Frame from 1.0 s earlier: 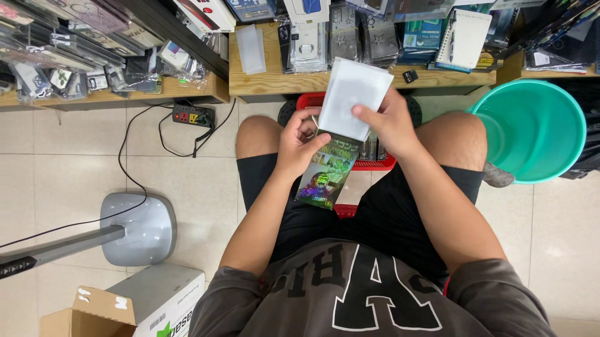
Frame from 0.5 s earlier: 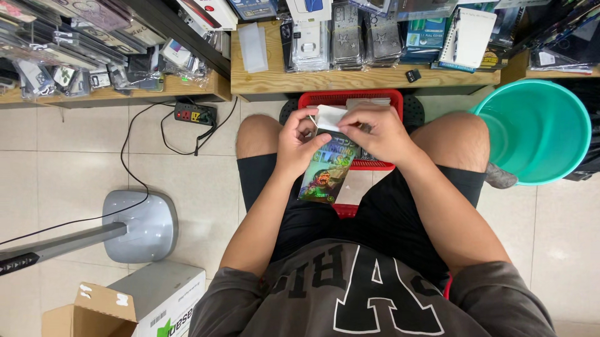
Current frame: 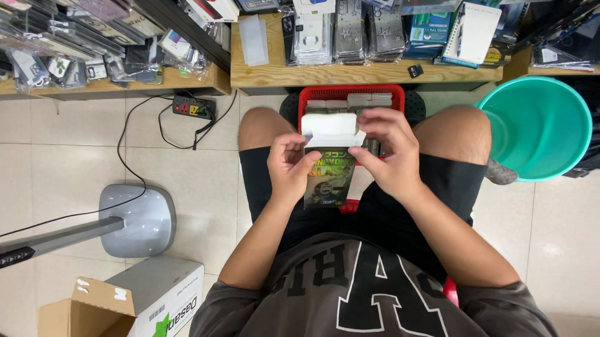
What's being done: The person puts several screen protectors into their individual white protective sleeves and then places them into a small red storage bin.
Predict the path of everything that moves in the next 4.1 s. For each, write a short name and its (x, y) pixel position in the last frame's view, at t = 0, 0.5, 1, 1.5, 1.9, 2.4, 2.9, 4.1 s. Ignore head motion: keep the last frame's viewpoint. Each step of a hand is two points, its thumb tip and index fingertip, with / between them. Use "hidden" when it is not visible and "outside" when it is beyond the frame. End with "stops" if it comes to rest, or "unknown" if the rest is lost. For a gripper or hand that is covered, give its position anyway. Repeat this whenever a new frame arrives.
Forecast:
holographic screen protector box: (329, 172) (340, 211) (335, 223) (334, 222) (334, 218) (333, 172) (332, 172) (327, 172)
left hand: (322, 152)/(304, 139) (334, 191)/(320, 169) (334, 199)/(336, 192) (334, 206)/(335, 199) (339, 207)/(338, 191) (332, 146)/(325, 130) (313, 133)/(321, 129) (313, 132)/(321, 131)
right hand: (350, 146)/(360, 126) (361, 186)/(375, 171) (356, 198)/(352, 194) (351, 203)/(349, 199) (347, 200)/(346, 193) (357, 186)/(356, 158) (358, 187)/(355, 161) (457, 67)/(456, 46)

